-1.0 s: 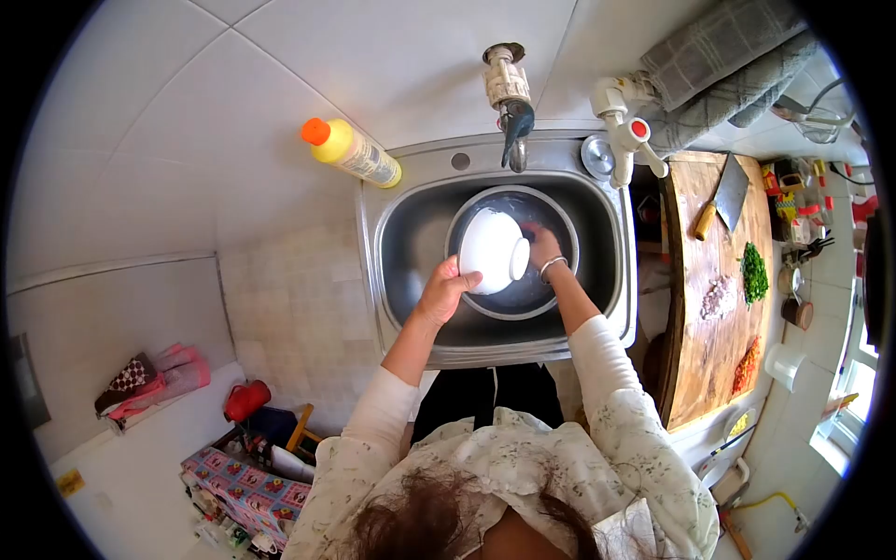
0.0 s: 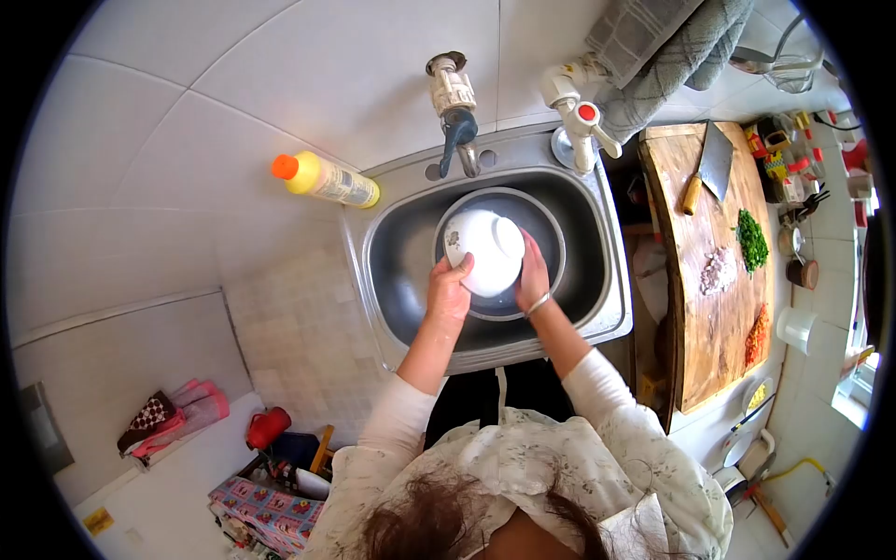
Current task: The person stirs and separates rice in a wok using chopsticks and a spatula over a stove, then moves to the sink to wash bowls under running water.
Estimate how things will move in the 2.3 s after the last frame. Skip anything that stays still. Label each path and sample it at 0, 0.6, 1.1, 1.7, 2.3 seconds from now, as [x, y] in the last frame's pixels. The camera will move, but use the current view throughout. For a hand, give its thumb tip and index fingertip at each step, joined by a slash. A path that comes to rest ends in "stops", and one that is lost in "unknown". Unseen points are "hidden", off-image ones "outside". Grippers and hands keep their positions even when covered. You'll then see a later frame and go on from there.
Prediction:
white ceramic bowl: [484, 252] [474, 258] [485, 252] [461, 244] [452, 250]
left hand: [471, 256]/[470, 243] [479, 277]/[475, 264] [494, 307]/[489, 279] [437, 269]/[440, 248] [434, 255]/[453, 241]
right hand: [524, 240]/[515, 229] [511, 253]/[513, 242] [513, 273]/[518, 238] [474, 209]/[490, 138] [465, 223]/[466, 156]

